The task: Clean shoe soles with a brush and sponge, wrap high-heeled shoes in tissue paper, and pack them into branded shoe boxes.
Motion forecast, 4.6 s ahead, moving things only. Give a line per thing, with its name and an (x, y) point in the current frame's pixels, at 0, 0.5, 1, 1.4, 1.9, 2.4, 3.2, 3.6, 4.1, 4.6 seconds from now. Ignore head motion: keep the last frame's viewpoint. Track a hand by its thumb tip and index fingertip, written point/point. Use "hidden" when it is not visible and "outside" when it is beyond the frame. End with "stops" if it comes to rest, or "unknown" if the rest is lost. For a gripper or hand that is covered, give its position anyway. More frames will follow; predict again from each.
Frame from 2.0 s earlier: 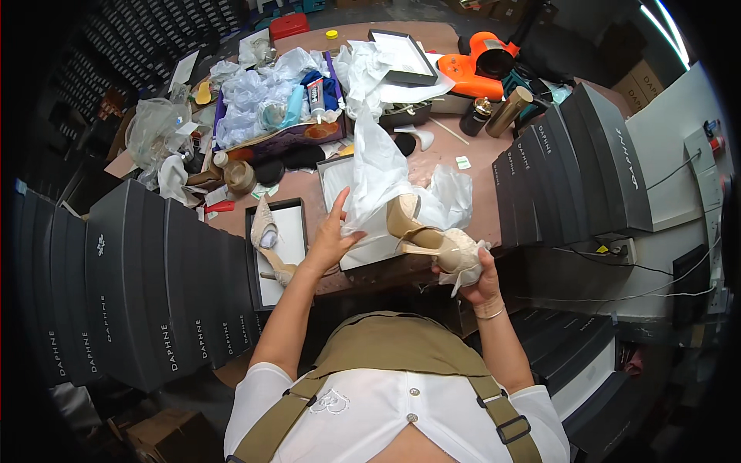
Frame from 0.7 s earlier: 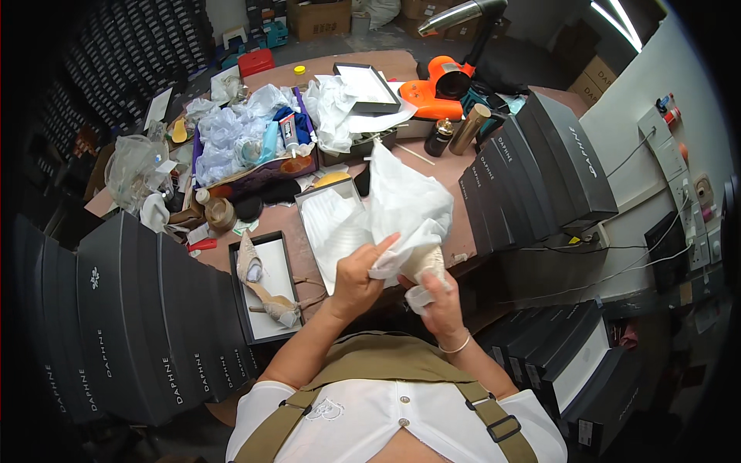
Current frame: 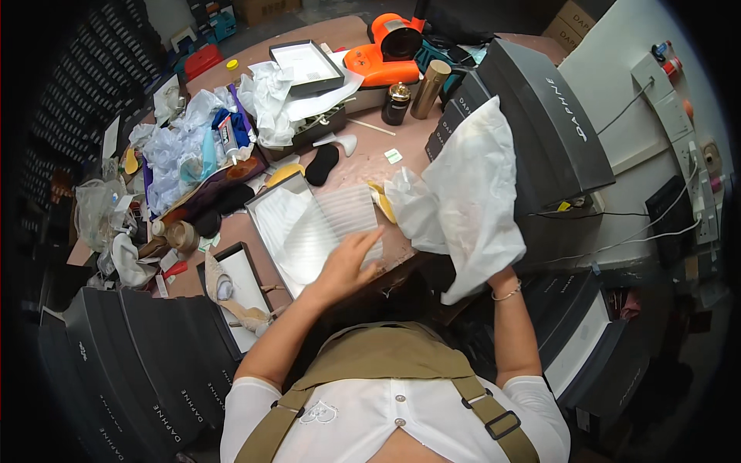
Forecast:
white tissue shoe bag: (477, 199) (459, 198) (408, 200) stops
beige pointed high-heeled shoe: (227, 299) (227, 299) (227, 299) (227, 299) (227, 299) (235, 301) (284, 303) (307, 296) (249, 284) (263, 258)
white tissue shoe bag: (415, 208) (380, 176) (308, 247) (260, 355) (270, 383) (269, 406) (301, 368) (286, 338) (284, 335) (277, 342)
left hand: (378, 267)/(385, 226) (344, 171)/(351, 169) (301, 267)/(307, 250) (280, 383)/(257, 369) (295, 415)/(286, 406) (271, 429)/(266, 424) (299, 328)/(304, 317) (327, 319)/(331, 309) (267, 308)/(277, 300) (281, 307)/(282, 302)
right hand: (482, 217)/(470, 202) (458, 220)/(461, 203) (328, 284)/(314, 261) (285, 361)/(279, 355) (294, 407)/(292, 397) (273, 322)/(264, 304) (303, 305)/(273, 258) (286, 272)/(255, 244) (322, 283)/(317, 292) (304, 325)/(285, 267)

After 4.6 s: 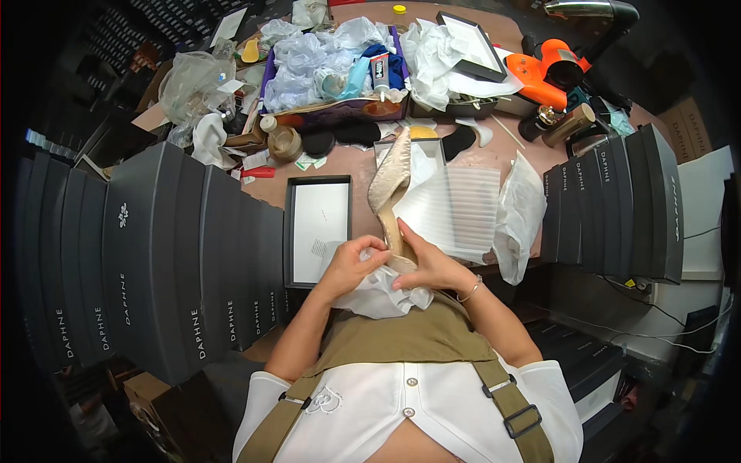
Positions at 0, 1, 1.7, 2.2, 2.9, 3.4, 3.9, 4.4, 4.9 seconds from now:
beige pointed high-heeled shoe: (390, 203) (429, 245) (375, 254) (389, 250) (386, 181) hidden hidden hidden hidden
white tissue shoe bag: (376, 292) (330, 215) (324, 216) (352, 198) (389, 202) (337, 177) (510, 229) (469, 201) (454, 193)
white ribbed foam sheet: (454, 211) (454, 211) (454, 211) (454, 211) (454, 211) (454, 211) (430, 208) (393, 198) (378, 188)
left hand: (383, 257)/(382, 252) (342, 229)/(338, 223) (311, 242)/(311, 228) (324, 236)/(321, 218) (400, 304)/(407, 275) (350, 223)/(334, 204) (389, 166)/(386, 160) (333, 166)/(333, 162) (300, 148)/(300, 142)
right hand: (398, 284)/(402, 221) (507, 279)/(448, 270) (401, 264)/(377, 248) (404, 260)/(382, 231) (370, 200)/(366, 179) (423, 240)/(393, 229) (499, 249)/(500, 233) (467, 211)/(464, 203) (450, 206)/(450, 197)

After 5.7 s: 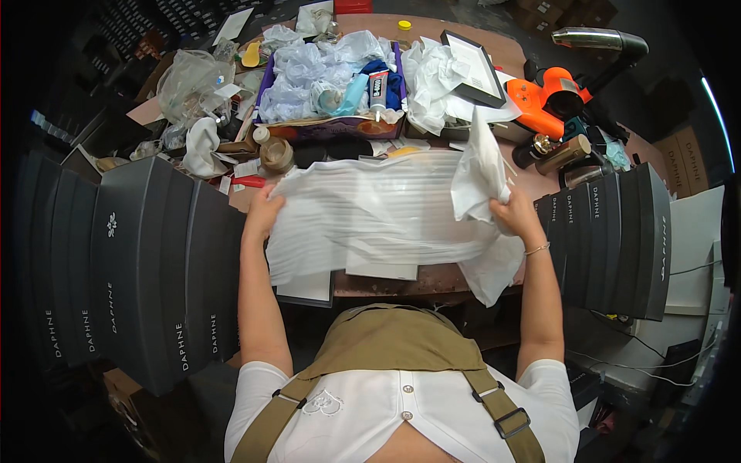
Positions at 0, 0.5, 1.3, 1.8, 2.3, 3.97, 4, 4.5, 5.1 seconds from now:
white tissue shoe bag: (493, 273) (493, 273) (493, 273) (493, 273) (493, 273) (400, 214) (404, 209) (395, 218) hidden
white tissue shoe bag: (479, 171) (513, 139) (376, 223) (369, 225) (381, 205) hidden hidden hidden hidden
white ribbed foam sheet: (376, 216) (385, 222) (408, 226) (407, 227) (438, 224) (457, 240) (457, 240) (449, 217) (387, 208)
dark DAPHNE shoe box lid: (304, 287) (304, 287) (304, 287) (304, 287) (304, 287) (304, 287) (304, 287) (304, 287) (319, 224)
left hand: (284, 198)/(286, 189) (305, 205)/(304, 209) (310, 182)/(313, 181) (330, 176)/(333, 173) (387, 246)/(390, 222) (385, 198)/(368, 183) (393, 202)/(382, 191) (394, 221)/(383, 207) (312, 286)/(318, 285)
right hand: (488, 201)/(488, 192) (505, 182)/(505, 175) (380, 247)/(385, 238) (370, 260)/(378, 241) (446, 278)/(454, 256) (395, 250)/(416, 221) (392, 239)/(415, 215) (453, 264)/(457, 252) (381, 236)/(385, 213)

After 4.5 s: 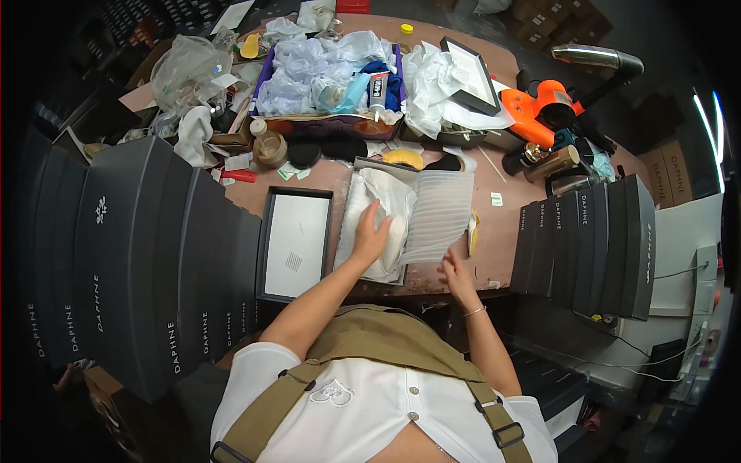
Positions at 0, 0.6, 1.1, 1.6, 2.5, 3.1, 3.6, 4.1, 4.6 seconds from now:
white ribbed foam sheet: (438, 216) (377, 207) hidden hidden hidden hidden hidden hidden hidden
dark shoe box base with white interior: (377, 223) (377, 223) (364, 279) (346, 295) (630, 260) hidden hidden hidden hidden
dark DAPHNE shoe box lid: (295, 245) (312, 222) (376, 215) (360, 230) (661, 220) (662, 235) stops
dark shoe box base with white interior: (176, 266) (176, 266) (176, 266) (176, 266) (176, 266) (176, 266) (182, 301) (311, 349) (388, 304)
dark DAPHNE shoe box lid: (108, 260) (108, 260) (108, 260) (108, 260) (108, 260) (108, 260) (112, 260) (256, 236) (382, 232)
left hand: (382, 221)/(371, 206) (305, 286)/(311, 285) (345, 238)/(337, 227) (324, 246)/(325, 239) (598, 365)/(612, 333) (90, 388)/(79, 367) (96, 342)/(93, 330) (234, 331)/(220, 310) (328, 251)/(318, 241)
right hand: (441, 264)/(444, 252) (370, 236)/(373, 213) (411, 228)/(408, 233) (387, 251)/(392, 251) (679, 273)/(671, 267) (318, 349)/(300, 321) (175, 293)/(195, 223) (328, 247)/(310, 199) (415, 236)/(406, 237)

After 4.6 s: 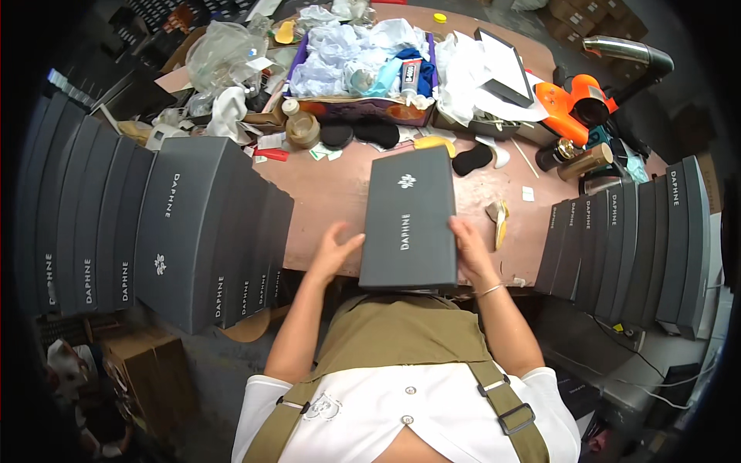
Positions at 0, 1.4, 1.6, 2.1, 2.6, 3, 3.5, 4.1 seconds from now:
dark shoe box base with white interior: (408, 289) (409, 230) stops
dark DAPHNE shoe box lid: (409, 216) (314, 241) stops
rose-gold strappy heeled sandal: hidden (402, 244) (407, 237) (355, 241) (320, 205) stops
rose-gold strappy heeled sandal: hidden hidden hidden hidden hidden hidden (363, 222) (393, 266)
white tissue shoe bag: hidden (407, 200) (407, 200) (407, 200) (406, 208) (412, 206) (323, 189) (345, 227)
left hand: (354, 231)/(346, 221) (378, 240)/(368, 192) (379, 266)/(393, 217) (342, 210)/(360, 214) (318, 217)/(314, 208) (403, 211)/(385, 179) (302, 163)/(331, 154) (298, 183)/(318, 175)
right hand: (441, 222)/(432, 224) (416, 259)/(418, 260) (425, 222)/(409, 223) (422, 261)/(415, 256) (399, 214)/(418, 209) (411, 221)/(410, 213) (402, 250)/(403, 231) (390, 280)/(398, 232)

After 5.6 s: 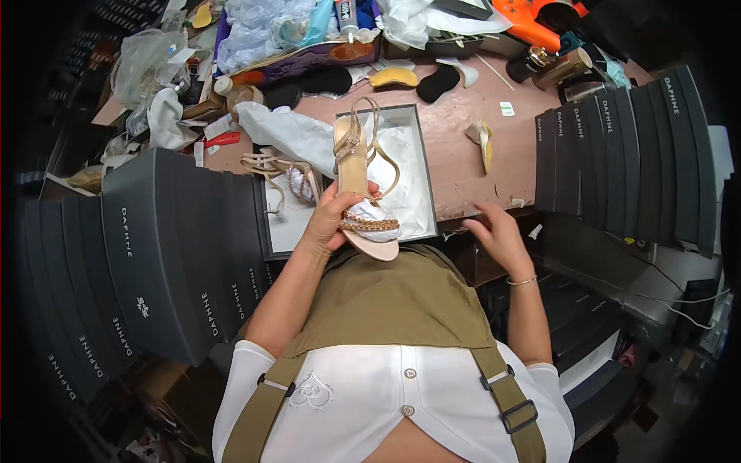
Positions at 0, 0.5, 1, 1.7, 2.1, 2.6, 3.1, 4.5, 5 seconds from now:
rose-gold strappy heeled sandal: (360, 185) (382, 196) (373, 183) (373, 183) (373, 183) (369, 237) (372, 206) (355, 253) (348, 248)
yellow cleaning sponge strip: (482, 144) (482, 144) (482, 144) (482, 144) (482, 144) (482, 144) (482, 144) (356, 204) (358, 203)
left hand: (359, 196)/(368, 182) (368, 213)/(375, 201) (295, 199)/(289, 196) (367, 268)/(394, 261) (352, 193)/(343, 181) (341, 223)/(383, 221) (332, 156)/(397, 146) (334, 221)/(355, 199) (320, 222)/(351, 205)
right hand: (469, 233)/(476, 211) (376, 261)/(381, 249) (366, 218)/(355, 198) (406, 287)/(393, 262) (448, 231)/(449, 204) (386, 228)/(375, 213) (484, 140)/(503, 115) (364, 226)/(356, 209) (370, 219)/(364, 208)

